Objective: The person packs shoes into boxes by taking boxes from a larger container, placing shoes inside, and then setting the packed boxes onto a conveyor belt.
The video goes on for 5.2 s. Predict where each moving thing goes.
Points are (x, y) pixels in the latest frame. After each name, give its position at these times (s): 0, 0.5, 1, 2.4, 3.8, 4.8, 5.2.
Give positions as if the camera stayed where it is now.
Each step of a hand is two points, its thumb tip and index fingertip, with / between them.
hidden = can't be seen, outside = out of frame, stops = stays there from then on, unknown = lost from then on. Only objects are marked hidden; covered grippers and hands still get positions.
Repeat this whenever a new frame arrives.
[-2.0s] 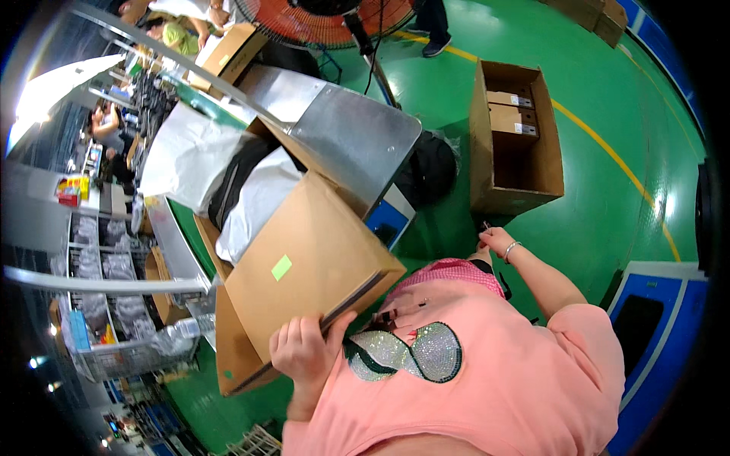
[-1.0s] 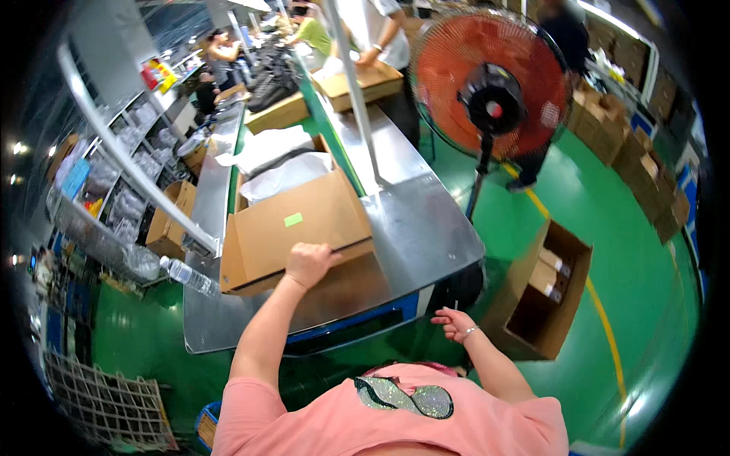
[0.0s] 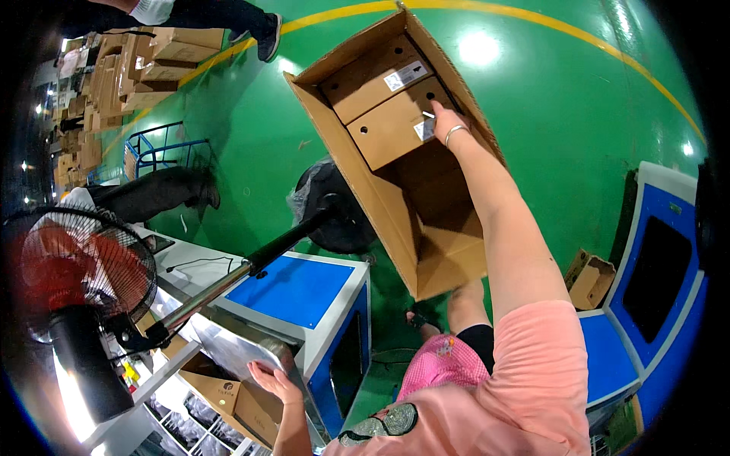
brown cardboard shoe box: (397, 125) (411, 149) (417, 209) outside (279, 437) (265, 405) (264, 438)
left hand: (276, 370)/(252, 363) (286, 369)/(259, 365) (298, 350)/(270, 351) outside (330, 449)/(330, 438) (289, 441)/(274, 439) (320, 444)/(294, 446)
right hand: (438, 124)/(434, 101) (436, 155)/(447, 139) (459, 182)/(469, 163) outside (304, 440)/(302, 436) (315, 362)/(327, 369) (276, 337)/(284, 328)

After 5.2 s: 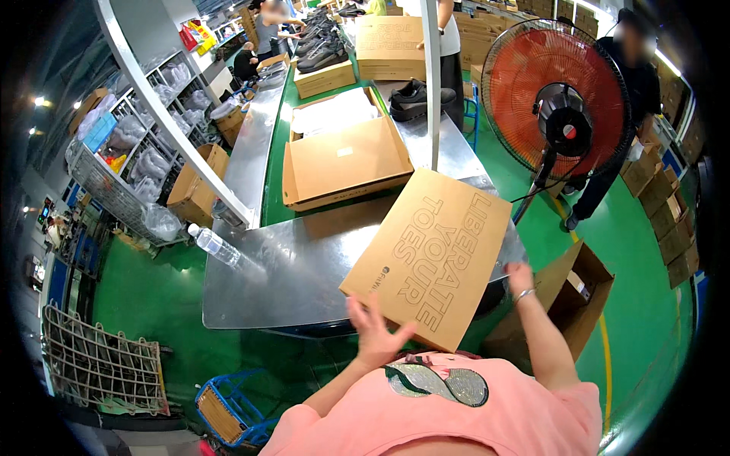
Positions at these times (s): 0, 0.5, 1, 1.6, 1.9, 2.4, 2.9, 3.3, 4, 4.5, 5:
brown cardboard shoe box: (428, 258) (428, 255) (401, 252) (390, 254) (380, 264) (342, 274) (326, 282) (331, 272) (339, 287) (346, 273) (382, 244)
thin metal hand tool: hidden hidden hidden hidden hidden (449, 281) (370, 318) (462, 255) hidden hidden hidden
left hand: (414, 327)/(379, 294) (420, 342)/(408, 300) (338, 315)/(325, 293) (360, 296)/(335, 277) (385, 351)/(359, 314) (356, 337)/(332, 322) (331, 345)/(326, 330) (275, 362)/(266, 341) (281, 425)/(248, 384) (362, 369)/(335, 319) (431, 311)/(418, 293)
right hand: (509, 263)/(508, 267) (507, 206)/(515, 198) (500, 298)/(506, 302) (458, 273)/(453, 283) (460, 285)/(451, 303) (464, 230)/(446, 268) (357, 321)/(360, 325) (438, 252)/(433, 266) (486, 255)/(482, 261) (441, 222)/(438, 222) (506, 314)/(503, 316)

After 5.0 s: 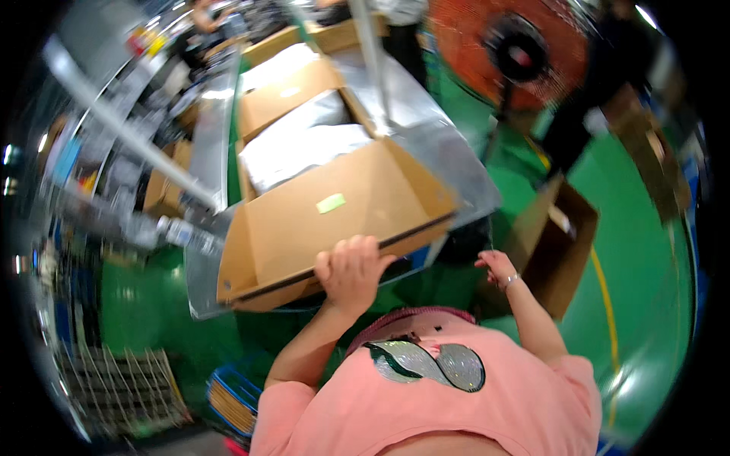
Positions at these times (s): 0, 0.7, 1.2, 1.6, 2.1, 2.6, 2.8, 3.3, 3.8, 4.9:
brown cardboard shoe box: (325, 199) (374, 181) (356, 149) (356, 149) (356, 149) (356, 149) (356, 149) (322, 200) (310, 141) (282, 139)
brown cardboard shoe box: (559, 221) (559, 221) (559, 221) (544, 215) (533, 244) (572, 253) (593, 264) (593, 291) (535, 288) (392, 206)
thin metal hand tool: hidden (546, 274) (564, 231) hidden hidden hidden hidden hidden hidden hidden
left hand: (387, 259)/(366, 241) (480, 242)/(479, 210) (457, 232)/(436, 183) (445, 237)/(418, 187) (448, 237)/(429, 198) (483, 221)/(463, 190) (487, 232)/(466, 208) (323, 295)/(339, 280) (304, 183)/(314, 181) (367, 254)/(398, 249)
right hand: (481, 253)/(479, 256) (543, 276)/(539, 279) (564, 236)/(569, 234) (552, 230)/(558, 227) (539, 252)/(541, 261) (588, 270)/(590, 275) (612, 277)/(609, 281) (627, 290)/(630, 297) (609, 288)/(621, 300) (302, 163)/(314, 163)

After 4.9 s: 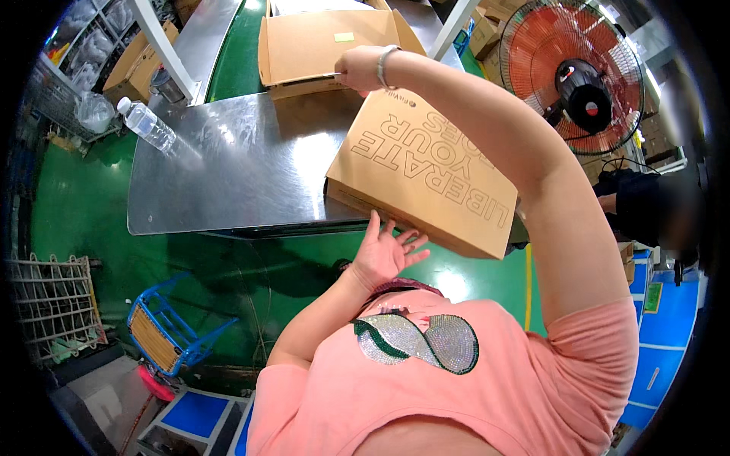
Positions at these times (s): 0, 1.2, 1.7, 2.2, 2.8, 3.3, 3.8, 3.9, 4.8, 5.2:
brown cardboard shoe box: (331, 43) (394, 39) stops
brown cardboard shoe box: (424, 171) (412, 167) (431, 170) (402, 159) (357, 162) (399, 176) (331, 150) (324, 162) (323, 157) (341, 153)
thin metal hand tool: hidden hidden hidden hidden hidden (469, 241) (454, 240) (442, 220) (402, 212) (471, 238)
left hand: (376, 212)/(409, 218) (322, 191)/(309, 172) (382, 229)/(367, 185) (286, 216)/(280, 184) (295, 171)/(271, 150) (351, 277)/(332, 251) (293, 252)/(255, 230) (290, 253)/(251, 230) (255, 245)/(254, 224) (224, 239)/(232, 228)
right hand: (350, 81)/(360, 87) (438, 223)/(417, 233) (514, 166)/(510, 165) (462, 237)/(465, 238) (416, 210)/(403, 223) (457, 243)/(446, 261) (487, 193)/(442, 234) (412, 221)/(386, 245) (374, 208)/(371, 212) (463, 220)/(460, 215)

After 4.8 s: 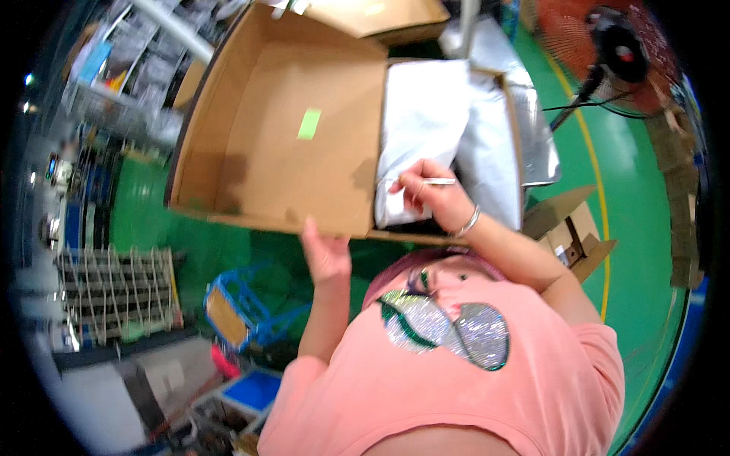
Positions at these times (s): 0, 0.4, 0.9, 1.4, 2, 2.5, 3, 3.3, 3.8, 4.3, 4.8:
brown cardboard shoe box: (354, 137) (388, 136) hidden (483, 98) (413, 123) (367, 161) (341, 130) (355, 131) (411, 126) (400, 86) (400, 86)
thin metal hand tool: (436, 181) (518, 208) hidden hidden hidden hidden hidden hidden hidden (531, 285) hidden
large cardboard carton with flaps: (567, 237) (567, 237) (567, 237) (567, 237) (567, 237) (567, 237) (567, 237) (567, 237) (567, 237) (551, 251) (548, 252)
left hand: (305, 222)/(308, 206) (284, 222)/(293, 213) unknown
right hand: (406, 178)/(406, 184) (505, 187)/(504, 183) (518, 211)/(524, 206) (499, 218)/(506, 211) (507, 196)/(507, 187) (512, 168)/(509, 160) (467, 71)/(473, 70) (463, 106)/(461, 100) (544, 251)/(540, 250) (523, 293)/(524, 290) (511, 307)/(507, 314)

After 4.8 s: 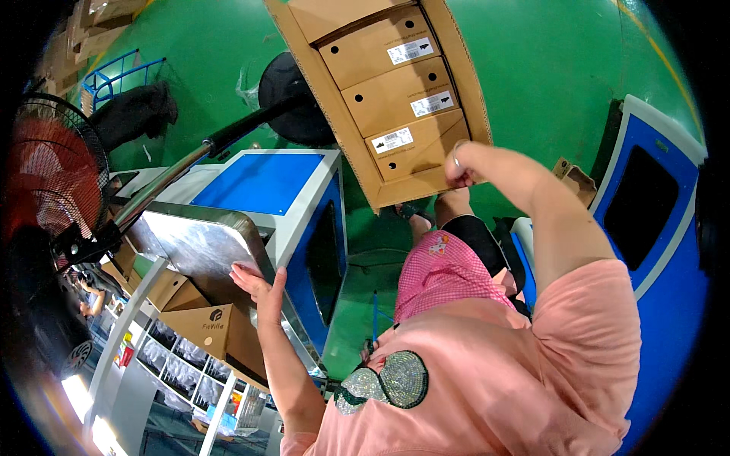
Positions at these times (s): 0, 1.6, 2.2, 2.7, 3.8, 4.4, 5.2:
brown cardboard shoe box: (211, 331) (211, 331) (209, 331) (187, 302) (178, 302) stops
brown cardboard shoe box: (416, 146) (429, 165) (429, 197) (315, 345) (259, 349) (262, 338) (244, 332)
thin metal hand tool: hidden hidden hidden hidden hidden (271, 297) (252, 368)
large cardboard carton with flaps: (388, 97) (382, 58) stops
left hand: (283, 268)/(233, 266) (281, 233)/(240, 228) (273, 361)/(272, 330) (227, 325)/(223, 307) (326, 381)/(324, 370) (313, 370)/(312, 356) (310, 344)/(291, 354)
right hand: (451, 178)/(459, 183) (498, 161)/(507, 179) (596, 206)/(585, 226) unknown

